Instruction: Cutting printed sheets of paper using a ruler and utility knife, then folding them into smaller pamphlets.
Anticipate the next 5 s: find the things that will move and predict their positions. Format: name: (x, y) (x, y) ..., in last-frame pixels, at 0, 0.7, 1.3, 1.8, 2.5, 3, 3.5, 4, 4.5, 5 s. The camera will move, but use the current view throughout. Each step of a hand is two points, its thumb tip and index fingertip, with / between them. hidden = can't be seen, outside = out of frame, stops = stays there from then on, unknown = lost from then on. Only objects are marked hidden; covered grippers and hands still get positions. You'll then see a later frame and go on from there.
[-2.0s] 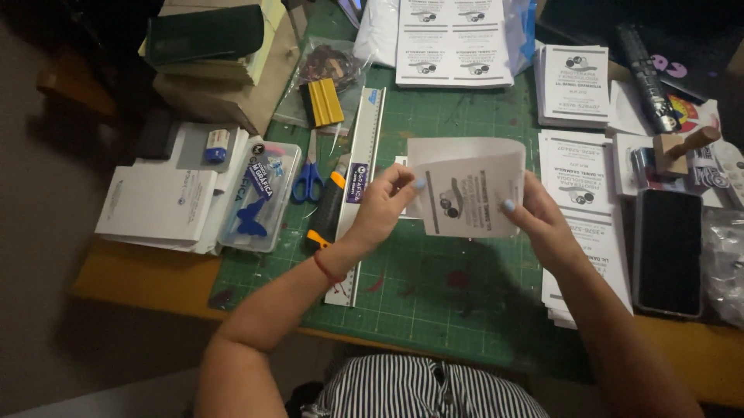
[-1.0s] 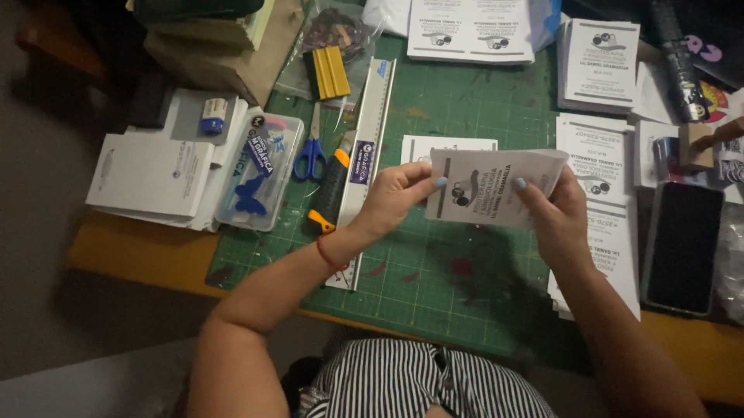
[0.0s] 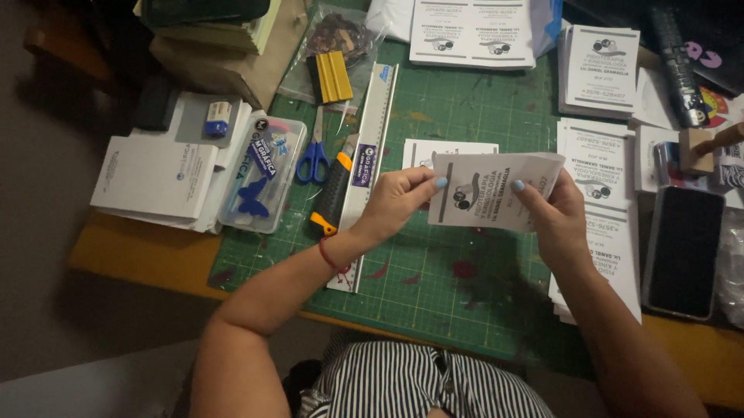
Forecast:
printed white paper sheet: (492, 190) (484, 185) (470, 174) (482, 193) (476, 181) (471, 158) (454, 172) (459, 164) (463, 167) (453, 159)
left hand: (445, 181)/(448, 189) (425, 164)/(429, 170) (412, 151)/(414, 159) (425, 167)/(427, 175) (420, 160)/(422, 169) (412, 148)/(416, 152) (419, 164)/(424, 157) (426, 185)/(438, 172) stops
right hand: (520, 191)/(525, 166) (525, 187)/(524, 181) (506, 203)/(508, 223) (521, 185)/(509, 201) (520, 193)/(518, 214) (517, 185)/(520, 200) (495, 194)/(501, 207) (590, 207)/(605, 171) (561, 237)/(584, 187) (561, 233)/(577, 219)

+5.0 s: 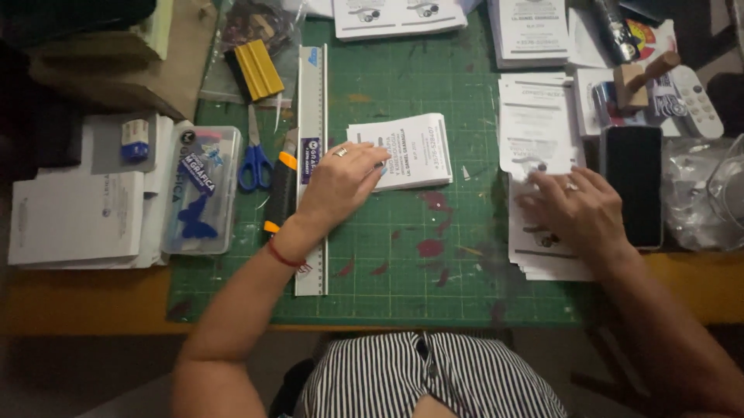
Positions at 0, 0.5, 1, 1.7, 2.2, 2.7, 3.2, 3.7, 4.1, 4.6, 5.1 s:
printed white paper sheet: (544, 174) (464, 189) (457, 186) (462, 186) (456, 178) (438, 166) (446, 158) (447, 167) (442, 169) (429, 183) (428, 187)
left hand: (380, 172)/(389, 155) (405, 205)/(403, 138) (407, 196)/(412, 153) (400, 189)/(400, 136) (427, 205)/(405, 132) (382, 167)/(360, 109) (399, 178)/(380, 123) (393, 174)/(391, 175) (417, 185)/(397, 173) (388, 161)/(388, 178) (394, 178)/(389, 145)
right hand: (520, 194)/(533, 177) (508, 162)/(528, 140) (489, 153)/(506, 119) (493, 140)/(491, 134) (489, 146)/(513, 111) (471, 177)/(463, 141) (470, 166)/(473, 136) (470, 163)/(477, 133) (463, 159)/(484, 135) (464, 179)/(471, 119) (451, 196)/(446, 168)

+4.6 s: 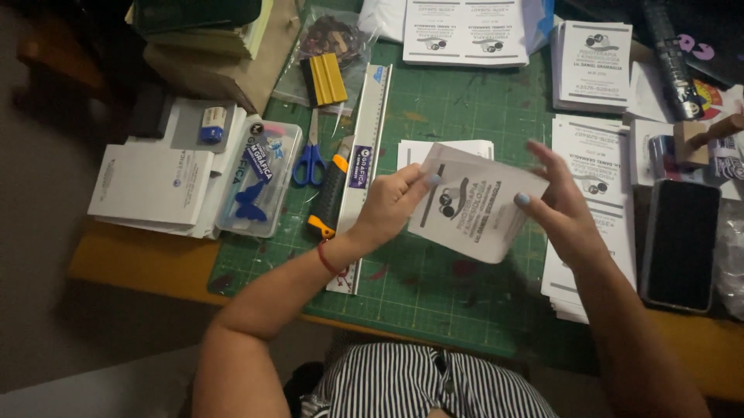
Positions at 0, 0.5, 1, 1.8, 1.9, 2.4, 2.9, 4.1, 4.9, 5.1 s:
printed white paper sheet: (477, 203) (474, 207) (478, 212) (482, 206) (480, 212) (489, 235) (493, 217) (490, 214) stops
left hand: (439, 177)/(436, 193) (442, 194)/(442, 162) (442, 213)/(455, 178) (441, 197)/(448, 170) (441, 199)/(444, 151) (442, 192)/(461, 193) (448, 203)/(463, 198) (446, 207)/(459, 203) (446, 205)/(460, 201) (443, 201)/(457, 195)
right hand: (511, 205)/(525, 149) (493, 220)/(493, 193) (502, 219)/(499, 191) (501, 198)/(519, 151) (500, 200)/(518, 164) (515, 191)/(518, 189) (540, 171)/(546, 183) (539, 170)/(549, 182) (538, 170)/(547, 185) (532, 174)/(543, 173)

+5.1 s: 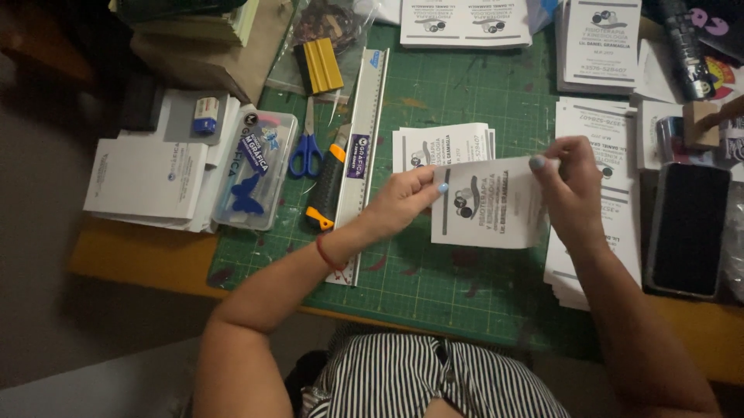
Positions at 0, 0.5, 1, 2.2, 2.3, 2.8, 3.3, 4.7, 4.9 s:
printed white paper sheet: (489, 202) (475, 187) (460, 177) (418, 263) (422, 267) (419, 257) (429, 263) (443, 151) (443, 151)
left hand: (444, 189)/(458, 183) (431, 171)/(443, 168) (411, 158)/(426, 149) (452, 227)/(450, 224) (454, 221)/(451, 222) (443, 212)/(442, 218) (426, 195)/(426, 203) (408, 145)/(414, 154) (411, 149)/(416, 157)
right hand: (536, 159)/(548, 158) (510, 184)/(502, 169) (513, 181)/(501, 177) (466, 239)/(462, 248) (468, 239)/(466, 247) (490, 217)/(484, 216) (478, 254)/(485, 256) (549, 219)/(575, 163) (551, 220)/(580, 163)

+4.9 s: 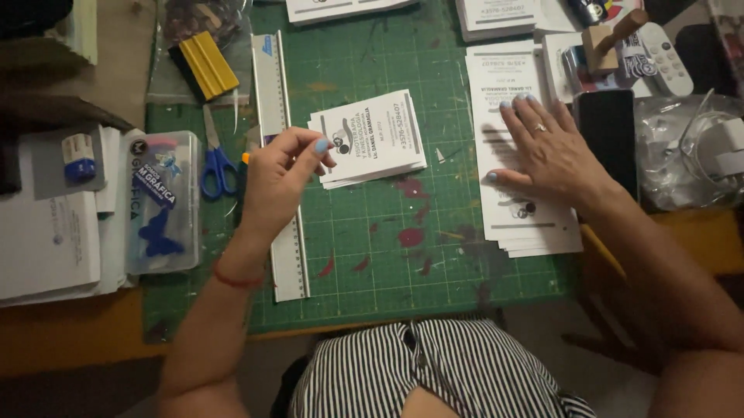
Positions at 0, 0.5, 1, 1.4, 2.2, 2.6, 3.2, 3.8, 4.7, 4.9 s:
printed white paper sheet: (520, 150) (518, 152) (509, 163) (429, 158) (415, 189) (408, 193) stops
left hand: (323, 141)/(332, 147) (330, 146)/(340, 148) (355, 170)/(356, 150) (380, 197)/(384, 175) (379, 204)/(377, 194) (377, 207)/(379, 206) (379, 198)/(382, 193) (376, 196)/(388, 182) (380, 200)/(389, 184) (382, 200)/(391, 181)
right hand: (488, 174)/(502, 110) (491, 175)/(503, 116) (522, 170)/(558, 136) (472, 134)/(500, 94) (468, 212)/(461, 115) (455, 192)/(449, 174) (457, 172)/(470, 167) (461, 169)/(460, 156) stops

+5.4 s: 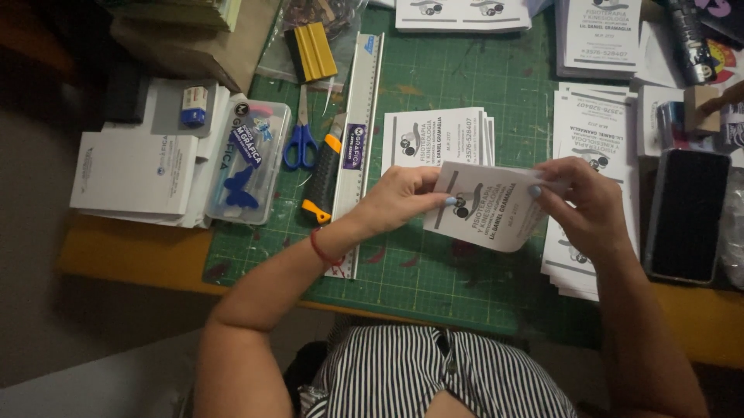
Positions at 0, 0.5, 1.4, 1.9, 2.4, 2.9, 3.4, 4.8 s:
printed white paper sheet: (487, 206) (487, 183) (472, 161) (483, 187) (481, 191) (481, 188) (437, 249) (418, 250)
left hand: (449, 201)/(459, 188) (450, 186)/(456, 169) (436, 166)/(439, 150) (437, 183)/(447, 170) (443, 181)/(451, 166) (439, 182)/(445, 171) (493, 226)/(481, 202) (458, 207)/(454, 215)
right hand: (537, 190)/(540, 181) (505, 208)/(505, 171) (518, 191)/(502, 191) (526, 195)/(514, 189) (537, 189)/(519, 185) (538, 189)/(514, 200) (487, 234)/(482, 253) (470, 254)/(475, 269)

